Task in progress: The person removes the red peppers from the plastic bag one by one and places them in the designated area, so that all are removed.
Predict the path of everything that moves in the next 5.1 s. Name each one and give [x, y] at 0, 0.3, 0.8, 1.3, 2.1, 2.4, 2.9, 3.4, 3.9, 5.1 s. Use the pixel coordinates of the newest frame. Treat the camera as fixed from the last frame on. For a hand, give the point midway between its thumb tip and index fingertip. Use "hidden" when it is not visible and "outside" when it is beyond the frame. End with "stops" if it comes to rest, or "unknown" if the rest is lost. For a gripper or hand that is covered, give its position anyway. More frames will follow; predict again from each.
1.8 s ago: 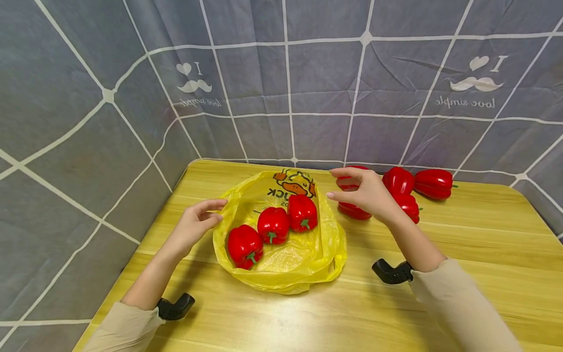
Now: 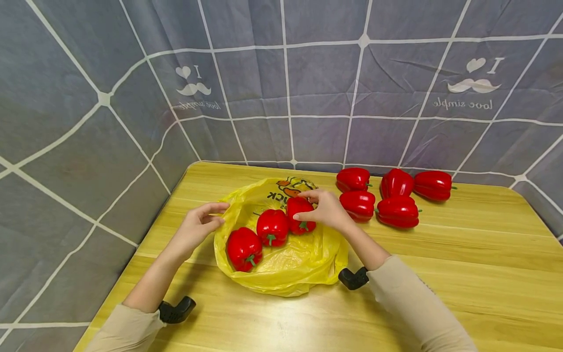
red bell pepper: [301, 215] [301, 216] [301, 216] [302, 213] [304, 208] [310, 206] [328, 203] [354, 202] [377, 201] [425, 201]
right hand: [293, 207] [293, 208] [293, 210] [295, 209] [300, 205] [307, 204] [327, 201] [353, 200] [377, 198] [430, 197]

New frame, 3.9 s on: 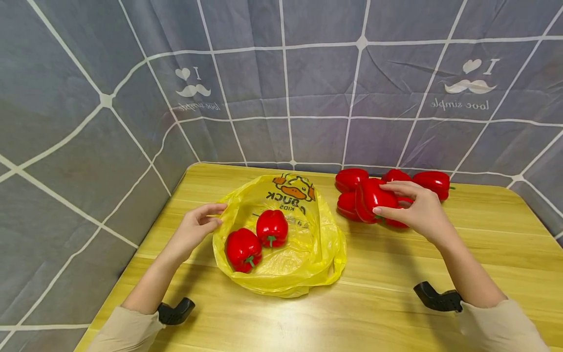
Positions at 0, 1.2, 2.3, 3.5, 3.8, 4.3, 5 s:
red bell pepper: [376, 200] [423, 200] [446, 214] [438, 216] stops
right hand: [376, 198] [428, 197] [451, 209] [439, 209] [438, 209] [441, 205] [434, 195]

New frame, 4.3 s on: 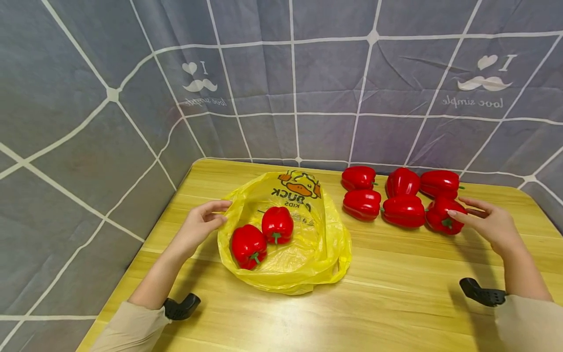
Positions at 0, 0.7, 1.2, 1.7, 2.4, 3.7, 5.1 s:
red bell pepper: [277, 225] [277, 225] [277, 225] [277, 225] [277, 225] [277, 225] [305, 216]
right hand: [450, 206] [443, 195] [393, 198] [341, 203] [292, 218] [274, 223] [307, 217]

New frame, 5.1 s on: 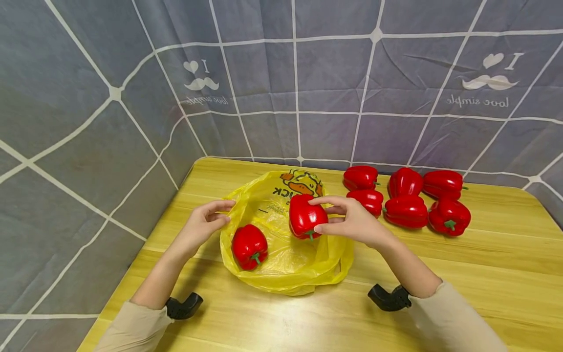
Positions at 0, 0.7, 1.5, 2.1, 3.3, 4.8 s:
red bell pepper: [307, 216] [348, 212] [377, 225] [378, 234] [369, 235] [371, 230]
right hand: [309, 217] [352, 216] [384, 226] [386, 236] [375, 235] [361, 212]

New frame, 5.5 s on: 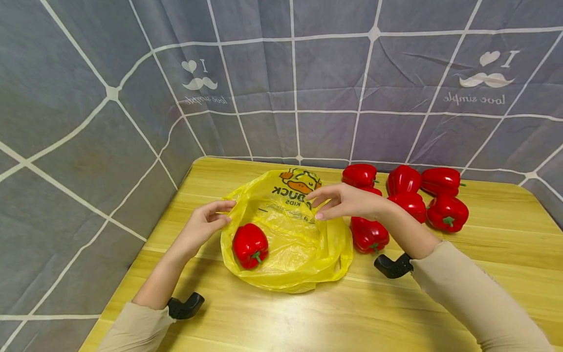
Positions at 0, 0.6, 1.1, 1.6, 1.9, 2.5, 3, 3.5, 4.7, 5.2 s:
right hand: [309, 209] [266, 215] [251, 226] [251, 223] [250, 223] [245, 231] [245, 235] [248, 236] [241, 240] [244, 244]

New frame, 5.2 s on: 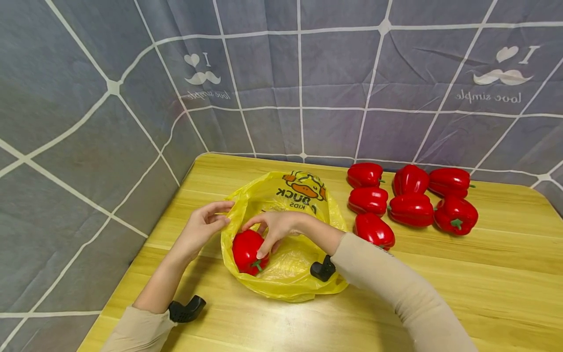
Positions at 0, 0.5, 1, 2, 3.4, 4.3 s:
red bell pepper: [250, 252] [252, 252] [257, 249] [267, 233] [304, 211] [341, 205]
right hand: [246, 244] [252, 243] [257, 239] [270, 223] [311, 202] [352, 197]

